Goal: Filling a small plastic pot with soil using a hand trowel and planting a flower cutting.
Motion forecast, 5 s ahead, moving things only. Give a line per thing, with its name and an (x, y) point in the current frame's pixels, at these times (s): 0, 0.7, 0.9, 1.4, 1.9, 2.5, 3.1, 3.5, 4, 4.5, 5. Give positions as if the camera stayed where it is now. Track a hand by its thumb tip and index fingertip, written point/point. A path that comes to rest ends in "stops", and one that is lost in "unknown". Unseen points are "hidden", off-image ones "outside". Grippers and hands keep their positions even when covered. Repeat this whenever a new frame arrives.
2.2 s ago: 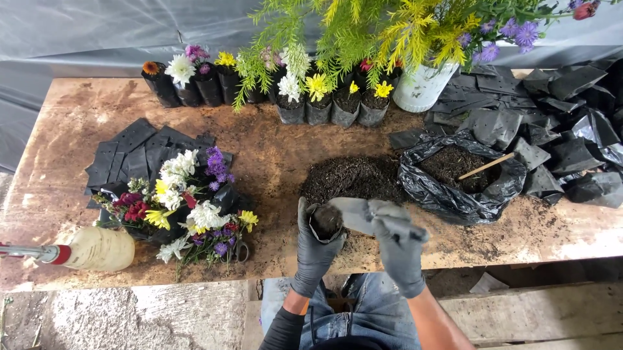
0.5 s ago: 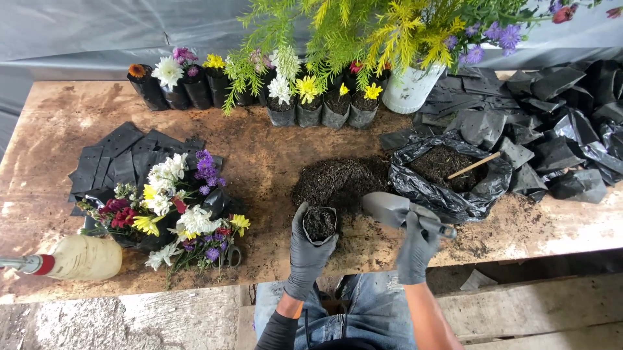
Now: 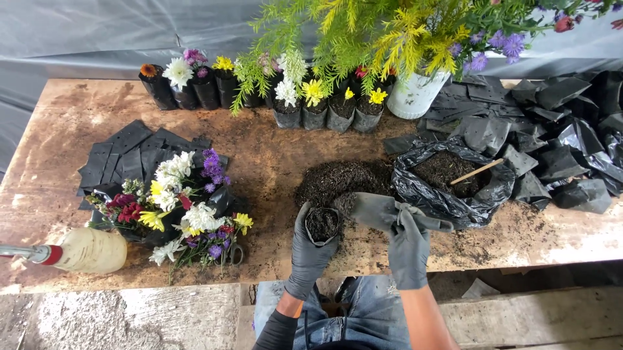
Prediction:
metal hand trowel: (391, 213) (367, 229) (367, 225) (376, 230) (403, 216) (386, 211) (371, 226) (377, 224) (372, 217) (391, 223) (387, 233)
right hand: (401, 211)/(407, 213) (377, 235)/(382, 226) (375, 230)/(380, 225) (382, 232)/(385, 225) (405, 213)/(411, 212) (395, 202)/(403, 209) (379, 231)/(386, 225) (388, 225)/(393, 221) (380, 211)/(386, 214) (404, 222)/(407, 219) (399, 230)/(404, 227)

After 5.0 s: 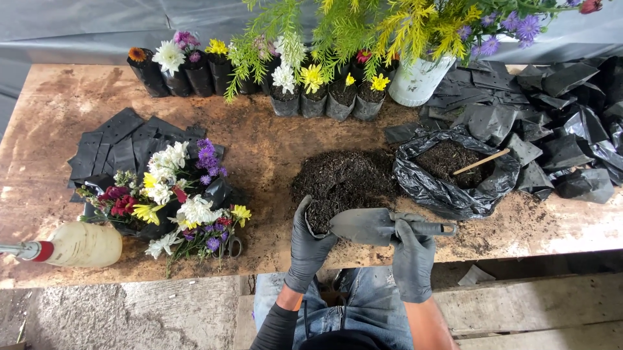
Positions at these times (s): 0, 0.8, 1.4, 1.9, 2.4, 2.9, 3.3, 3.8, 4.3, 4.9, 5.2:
metal hand trowel: (388, 227) (368, 219) (382, 222) (385, 215) (379, 219) (359, 232) (396, 211) (384, 203) (384, 223) (388, 218) (398, 213)
right hand: (401, 223)/(406, 220) (377, 210)/(380, 214) (392, 213)/(395, 217) (396, 209)/(403, 211) (383, 220)/(385, 224) (358, 238)/(358, 235) (399, 209)/(404, 209) (393, 200)/(398, 203) (392, 230)/(403, 225) (401, 218)/(403, 214) (413, 212)/(415, 210)

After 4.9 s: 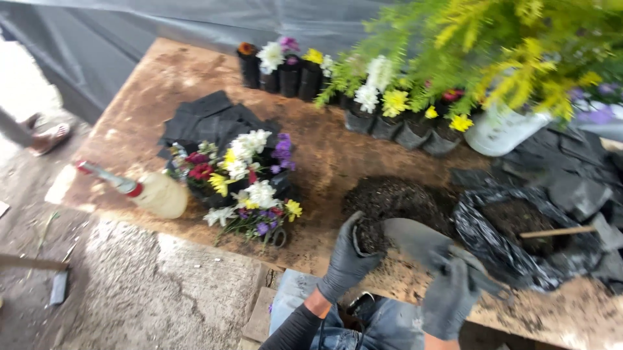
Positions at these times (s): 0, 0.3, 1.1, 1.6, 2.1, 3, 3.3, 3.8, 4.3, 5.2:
metal hand trowel: (440, 253) (448, 254) (423, 240) (443, 264) (414, 259) (431, 269) (422, 268) (431, 273) (442, 263) (428, 262)
right hand: (455, 257)/(458, 254) (467, 256)/(470, 255) (432, 243)/(438, 237) (454, 276)/(463, 274) (426, 272)/(433, 272) (446, 283)/(454, 280) (436, 283)/(445, 278) (445, 287)/(452, 282) (453, 276)/(459, 274) (437, 277)/(445, 273)

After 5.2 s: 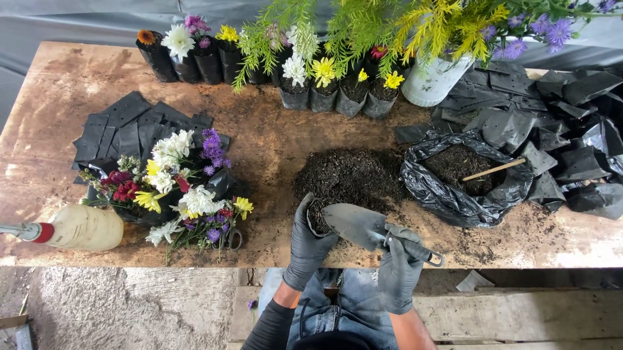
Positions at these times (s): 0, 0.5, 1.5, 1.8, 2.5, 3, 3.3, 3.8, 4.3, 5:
metal hand trowel: (380, 231) (401, 219) (328, 219) stops
small black plastic pot: (321, 218) (325, 217) (326, 218) (326, 218) (326, 218) (323, 217) (321, 220) (320, 219) (326, 217) (296, 224)
left hand: (339, 229)/(310, 197) (342, 232)/(304, 193) (300, 223)/(308, 219) (276, 269)/(278, 267) (298, 266)/(280, 233) (333, 231)/(313, 198) (331, 231)/(297, 196) (331, 234)/(303, 197) (340, 229)/(302, 197) (312, 238)/(265, 210)
right hand: (394, 241)/(401, 236) (421, 228)/(428, 224) (426, 236)/(415, 230) (414, 240)/(403, 233) (351, 227)/(349, 203) (336, 224)/(334, 197) (342, 225)/(333, 197) (337, 223)/(333, 198) (342, 229)/(343, 207) (445, 166)/(460, 154)

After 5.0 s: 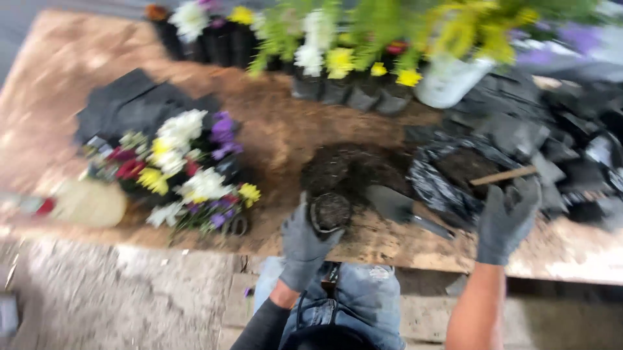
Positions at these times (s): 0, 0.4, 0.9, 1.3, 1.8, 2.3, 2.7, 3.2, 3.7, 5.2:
small black plastic pot: (330, 213) (353, 213) (353, 215) (354, 214) (350, 215) (350, 214) (354, 214) stops
thin wooden stick: (503, 176) (548, 211) (435, 217) (391, 209) (371, 206) stops
left hand: (343, 231)/(303, 192) (363, 231)/(328, 189) (364, 231)/(330, 190) (361, 232)/(333, 189) (358, 233)/(333, 189) (360, 233)/(332, 187) (364, 232)/(333, 191) (349, 233)/(332, 195) (335, 232)/(330, 201) (307, 218)/(311, 212)
right hand: (498, 191)/(519, 182) (548, 199)/(546, 198) (425, 212)/(428, 208) (377, 206)/(387, 201) (357, 205)/(365, 201) (354, 207)/(362, 193) (393, 214)/(394, 203) (382, 217)/(380, 207) (380, 219)/(377, 211) (377, 225)/(375, 215)

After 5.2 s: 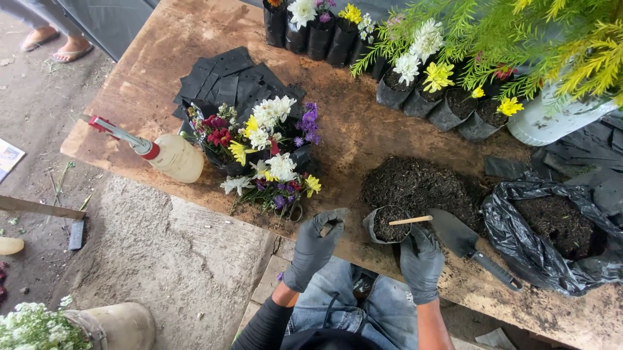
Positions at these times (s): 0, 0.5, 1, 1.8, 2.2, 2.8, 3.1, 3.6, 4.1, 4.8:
thin wooden stick: (410, 221) (410, 221) (410, 221) (410, 221) (410, 221) (410, 221) (410, 221) (410, 221) (410, 221) (411, 208)
white flower cutting: (283, 168) (283, 168) (283, 168) (282, 168) (291, 179) (278, 200) (254, 186) (250, 188) (343, 195) (379, 200)
left hand: (340, 224)/(345, 219) (309, 215)/(311, 202) (282, 189)/(278, 181) (282, 184)/(278, 188) (283, 190)/(283, 186) (279, 201)/(277, 194) (272, 189)/(259, 179) (268, 201)/(263, 192) (352, 210)/(346, 197) (383, 209)/(379, 198)
right hand: (409, 239)/(408, 228) (409, 238)/(405, 227) (408, 238)/(407, 228) (408, 239)/(405, 230) (409, 240)/(403, 234) (410, 238)/(407, 230) (410, 239)/(405, 231) (411, 238)/(408, 229) (415, 232)/(420, 216) (398, 210)/(403, 204)

